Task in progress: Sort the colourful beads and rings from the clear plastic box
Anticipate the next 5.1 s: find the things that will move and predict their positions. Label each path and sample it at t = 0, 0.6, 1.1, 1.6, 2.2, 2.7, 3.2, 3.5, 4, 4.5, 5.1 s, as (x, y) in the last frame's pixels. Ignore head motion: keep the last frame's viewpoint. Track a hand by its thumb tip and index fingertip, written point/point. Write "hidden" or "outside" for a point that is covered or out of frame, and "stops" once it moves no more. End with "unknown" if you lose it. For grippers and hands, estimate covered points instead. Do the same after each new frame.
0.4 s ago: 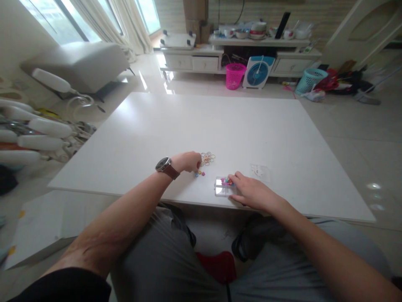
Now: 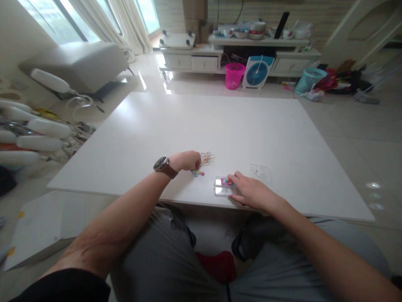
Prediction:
left hand: (191, 168)/(197, 171) (193, 174)/(201, 174) (197, 175)/(206, 176) (198, 177)/(205, 175) (221, 180)/(222, 182) (221, 179)/(220, 181) (219, 178)/(217, 181) (216, 180)/(214, 183) (212, 185)/(218, 185) (214, 187)/(216, 186) (210, 171)/(211, 172)

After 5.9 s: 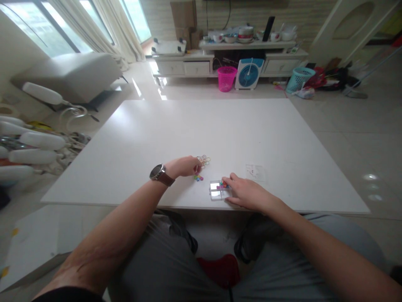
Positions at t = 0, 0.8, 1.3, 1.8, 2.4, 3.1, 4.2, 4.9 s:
magenta bead: (219, 188) (219, 188) (217, 188) (217, 187) (216, 187) (207, 171) hidden hidden
left hand: (194, 172)/(198, 175) (210, 176)/(212, 179) (216, 190)/(218, 187) (215, 190)/(216, 188) (216, 188)/(215, 188) (208, 173)/(208, 175) (204, 171)/(204, 175) (203, 168)/(207, 173)

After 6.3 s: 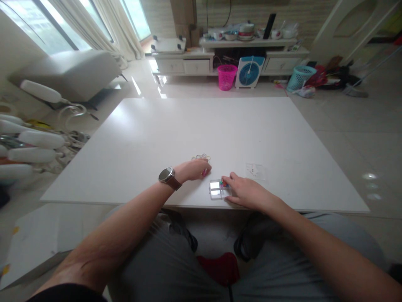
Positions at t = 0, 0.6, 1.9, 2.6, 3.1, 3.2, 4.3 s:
orange-red bead: (225, 184) (225, 184) (225, 181) (214, 174) hidden hidden (195, 175)
left hand: (204, 174)/(204, 177) (208, 172)/(212, 172) (226, 181)/(222, 183) (213, 176)/(213, 178) (195, 180)/(197, 181) (194, 180)/(196, 181) (192, 179)/(193, 178)

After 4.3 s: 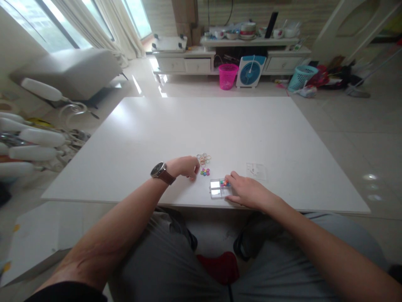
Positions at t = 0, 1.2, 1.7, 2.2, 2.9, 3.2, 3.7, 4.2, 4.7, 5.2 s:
left hand: (193, 178)/(193, 177) (195, 178)/(192, 178) (194, 179)/(194, 178) (193, 179)/(190, 179) (192, 179)/(193, 179) (192, 177)/(192, 178) (200, 167)/(196, 169) (215, 174)/(204, 180) (209, 174)/(201, 178) (209, 178)/(204, 180)
right hand: (229, 197)/(227, 183) (228, 197)/(227, 183) (228, 197)/(227, 183) (228, 197)/(228, 184) (228, 197)/(227, 183) (228, 196)/(227, 183) (226, 192)/(225, 179) (223, 184)/(226, 187) (225, 186)/(230, 188) (228, 185)/(231, 187)

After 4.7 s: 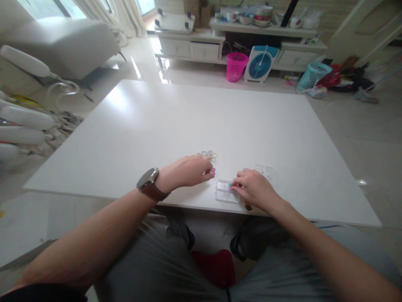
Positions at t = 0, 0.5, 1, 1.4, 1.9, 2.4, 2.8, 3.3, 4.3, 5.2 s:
teal bead: (231, 185) (231, 185) (232, 183) (233, 182) (235, 181) (233, 180) (232, 180) (231, 179) (202, 170) (207, 172)
left hand: (217, 174)/(206, 178) (216, 178)/(210, 180) (217, 175)/(209, 178) (215, 177)/(209, 178) (216, 176)/(211, 178) (216, 178)/(210, 180) (216, 178)/(211, 180) (234, 185)/(233, 182) (193, 175)/(197, 173) (199, 173)/(200, 168)
right hand: (231, 188)/(236, 190) (235, 187)/(237, 189) (234, 186)/(235, 187) (233, 185)/(235, 186) (234, 184)/(236, 185) (234, 183)/(236, 186) (234, 183)/(236, 185) (233, 180)/(232, 183) (236, 181)/(232, 180) (235, 186)/(236, 189)

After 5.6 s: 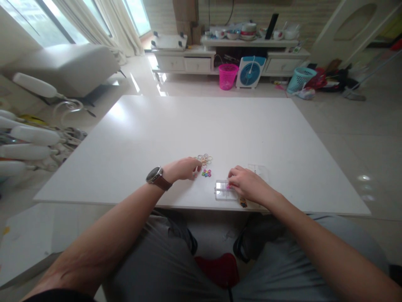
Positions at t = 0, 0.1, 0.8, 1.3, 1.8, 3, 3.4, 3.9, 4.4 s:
orange bead: hidden (231, 182) (230, 179) (227, 176) (225, 178) (195, 177) (195, 178) (194, 177) hidden
left hand: (193, 177)/(198, 174) (194, 176)/(198, 175) (195, 172)/(198, 171) (222, 177)/(223, 175) (227, 181)/(225, 180) (194, 179)/(198, 173) (195, 178)/(198, 175) (192, 178)/(196, 175) (197, 174)/(199, 171)
right hand: (229, 185)/(232, 188) (229, 185)/(232, 188) (233, 182)/(233, 185) (229, 178)/(226, 175) (225, 179)/(227, 174) (231, 178)/(228, 178) (231, 178)/(228, 178) (235, 177)/(231, 177) (230, 186)/(229, 190)

